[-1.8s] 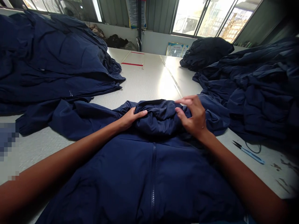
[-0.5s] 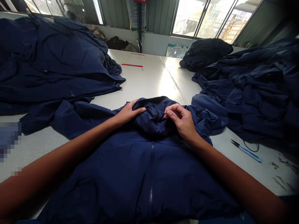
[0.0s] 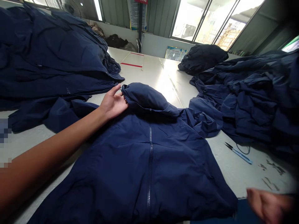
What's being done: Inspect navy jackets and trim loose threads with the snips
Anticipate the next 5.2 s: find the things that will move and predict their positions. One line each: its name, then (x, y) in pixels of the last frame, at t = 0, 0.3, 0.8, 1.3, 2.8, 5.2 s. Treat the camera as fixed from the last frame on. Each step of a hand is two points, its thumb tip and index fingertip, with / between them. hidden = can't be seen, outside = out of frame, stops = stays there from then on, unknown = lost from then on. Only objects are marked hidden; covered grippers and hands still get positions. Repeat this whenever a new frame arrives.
navy hooded zip jacket: (150, 152) (150, 151) (150, 153) (149, 137) (153, 135) (155, 148)
left hand: (121, 84)/(132, 87) (140, 96)/(138, 92) (140, 121)/(146, 115) (139, 63)/(135, 46) (150, 93)/(154, 90) (151, 89)/(148, 88)

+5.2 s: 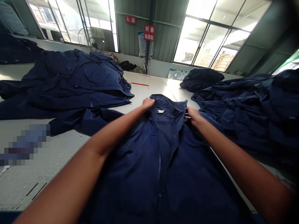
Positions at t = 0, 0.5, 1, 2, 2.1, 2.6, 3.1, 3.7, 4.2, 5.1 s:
navy hooded zip jacket: (161, 159) (159, 164) (159, 164) (157, 158) (158, 159) (158, 157) (158, 158) (158, 160) (158, 165) (159, 163)
left hand: (157, 104)/(154, 103) (140, 105)/(141, 98) (155, 119)/(154, 111) (156, 129)/(159, 126) (156, 129)/(159, 126) (157, 129)/(160, 127) (156, 128)/(160, 126) (157, 128)/(161, 126) (151, 114)/(152, 112) (138, 144)/(146, 133)
right hand: (179, 107)/(180, 108) (187, 112)/(188, 107) (167, 121)/(168, 116) (164, 124)/(162, 125) (166, 123)/(162, 123) (168, 123)/(164, 124) (168, 123)/(161, 121) (167, 121)/(162, 116) (170, 122)/(166, 115) (178, 148)/(173, 133)

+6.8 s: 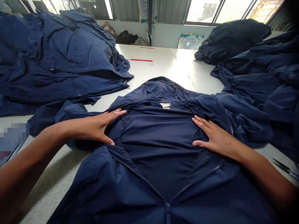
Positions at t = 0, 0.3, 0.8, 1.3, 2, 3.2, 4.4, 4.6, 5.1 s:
navy hooded zip jacket: (164, 169) (163, 173) (166, 175) (172, 165) (169, 169) (170, 179) (165, 158) (166, 150) (164, 137)
left hand: (114, 143)/(125, 111) (111, 139)/(124, 112) (169, 147)/(177, 134) (151, 145)/(161, 126) (149, 176)/(160, 141) outside outside (175, 143)/(181, 128) (172, 104)/(171, 98)
right hand: (192, 141)/(191, 118) (192, 144)/(193, 117) (194, 137)/(195, 114) (207, 133)/(211, 110) (177, 173)/(172, 133) outside (157, 84)/(157, 75) (199, 92)/(204, 85) (283, 60)/(293, 58)

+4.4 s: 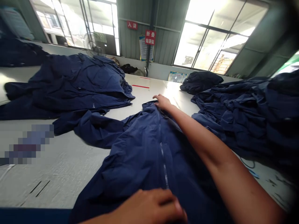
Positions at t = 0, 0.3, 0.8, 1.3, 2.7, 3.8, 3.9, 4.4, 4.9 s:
navy hooded zip jacket: (159, 149) (159, 151) (158, 144) (157, 127) (156, 151) (157, 148) (157, 147) (157, 135) (155, 133)
left hand: outside/(185, 221) (165, 136)/(169, 130) (164, 119)/(163, 115) (150, 103)/(149, 100) (162, 151)/(163, 142) (157, 139)/(161, 133) (157, 134)/(160, 131) (152, 148)/(157, 134) (148, 172)/(161, 144)
right hand: (154, 104)/(154, 99) (181, 111)/(184, 107) (217, 98)/(222, 97) (178, 167)/(152, 134) (181, 138)/(178, 129) (169, 147)/(164, 135) (169, 144)/(165, 134) (174, 128)/(173, 119) (159, 153)/(155, 136)

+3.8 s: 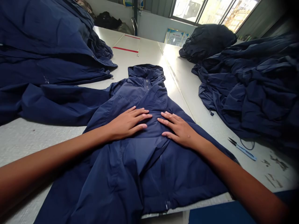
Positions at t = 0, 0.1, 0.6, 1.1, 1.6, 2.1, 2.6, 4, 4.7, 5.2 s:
navy hooded zip jacket: (147, 137) (147, 136) (148, 120) (144, 120) (144, 117) (147, 122) (145, 121) (154, 146) (155, 160) (156, 163)
left hand: (146, 127)/(152, 117) (146, 121)/(151, 115) (140, 141)/(147, 120) (134, 175)/(151, 136) (134, 177)/(150, 137) (134, 181)/(149, 134) (139, 165)/(149, 129) (127, 199)/(139, 213) outside outside
right hand: (162, 134)/(157, 120) (163, 130)/(157, 118) (170, 109)/(168, 98) (150, 143)/(145, 121) (151, 147)/(146, 125) (146, 147)/(143, 150) (138, 202)/(140, 186) (159, 222)/outside outside outside

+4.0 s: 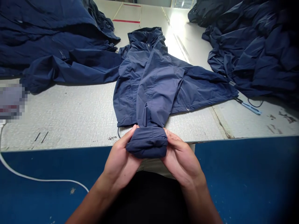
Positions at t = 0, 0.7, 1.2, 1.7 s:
left hand: (139, 124)/(147, 128) (153, 132)/(149, 137) (153, 132)/(152, 138) (151, 131)/(153, 140)
right hand: (162, 130)/(155, 134) (170, 145)/(162, 140) (160, 143)/(156, 142) (174, 146)/(170, 151)

